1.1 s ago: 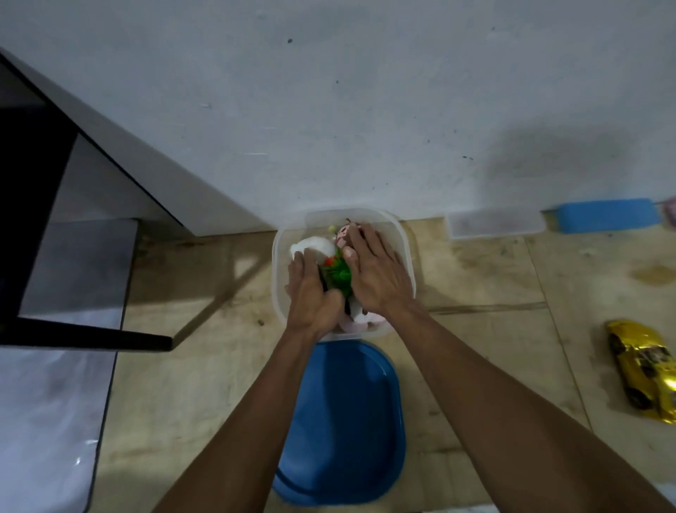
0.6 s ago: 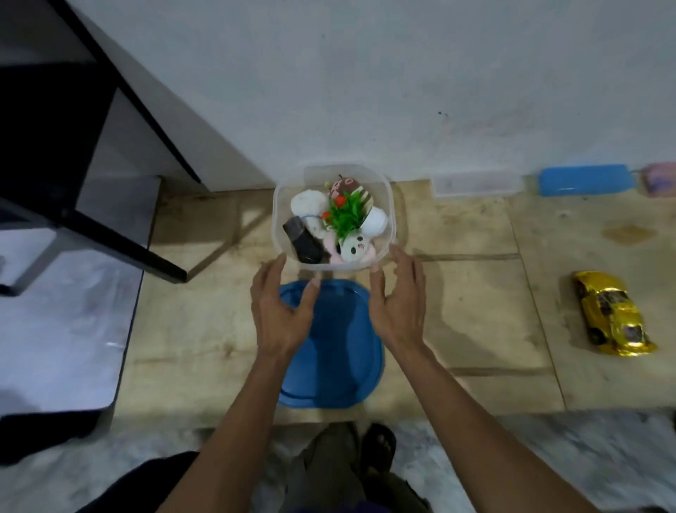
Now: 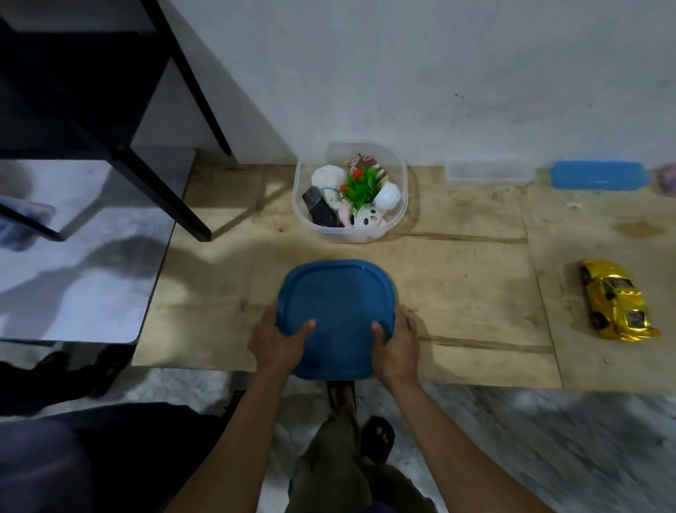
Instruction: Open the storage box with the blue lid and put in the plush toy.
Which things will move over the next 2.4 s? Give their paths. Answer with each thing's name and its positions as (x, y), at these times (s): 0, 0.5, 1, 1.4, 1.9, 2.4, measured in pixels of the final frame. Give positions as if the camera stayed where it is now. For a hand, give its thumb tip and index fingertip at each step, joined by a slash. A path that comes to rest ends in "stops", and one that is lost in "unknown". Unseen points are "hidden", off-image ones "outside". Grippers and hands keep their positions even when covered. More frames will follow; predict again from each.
blue plastic lid: (337, 318) (357, 229) (349, 181) (349, 177) (349, 179) (354, 173)
left hand: (316, 319)/(279, 309) (341, 232)/(286, 220) (337, 189)/(296, 174) (347, 172)/(306, 143) (350, 170)/(311, 141) (378, 161)/(342, 133)
right hand: (376, 323)/(394, 309) (397, 230)/(428, 207) (377, 184)/(408, 174) (372, 166)/(402, 144) (370, 168)/(399, 149) (406, 150)/(431, 131)

